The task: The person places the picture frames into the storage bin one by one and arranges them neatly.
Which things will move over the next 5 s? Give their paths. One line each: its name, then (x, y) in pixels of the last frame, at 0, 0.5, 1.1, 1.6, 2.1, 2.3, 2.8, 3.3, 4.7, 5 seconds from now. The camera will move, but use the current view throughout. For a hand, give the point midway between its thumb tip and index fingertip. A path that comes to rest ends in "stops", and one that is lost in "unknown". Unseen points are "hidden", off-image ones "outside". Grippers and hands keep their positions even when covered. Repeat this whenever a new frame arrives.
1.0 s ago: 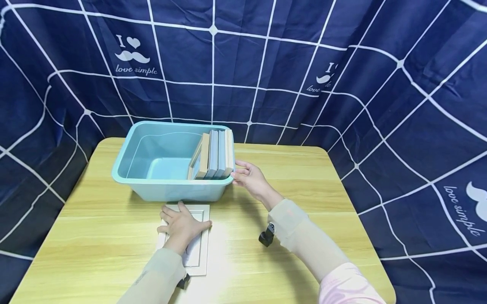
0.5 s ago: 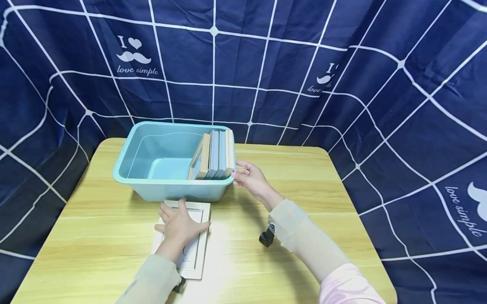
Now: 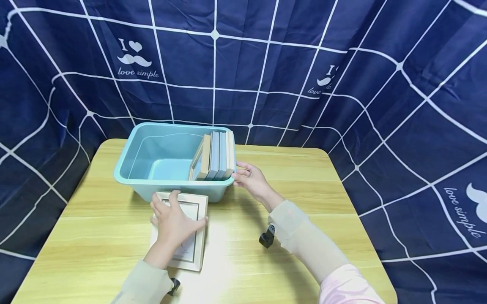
white picture frame: (179, 231) (176, 224) (174, 224) (171, 215) (161, 195) (155, 186) (145, 160) (143, 135) (170, 150) (175, 153)
left hand: (197, 206) (193, 206) (190, 212) (191, 207) (180, 195) (175, 189) (162, 165) (158, 141) (180, 157) (185, 160)

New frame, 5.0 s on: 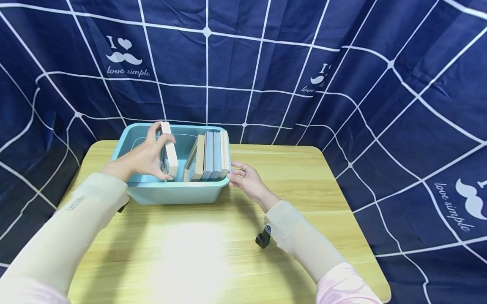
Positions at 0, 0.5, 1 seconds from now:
white picture frame: (168, 152) (178, 156) (184, 157)
left hand: (178, 159) (189, 164) (192, 168)

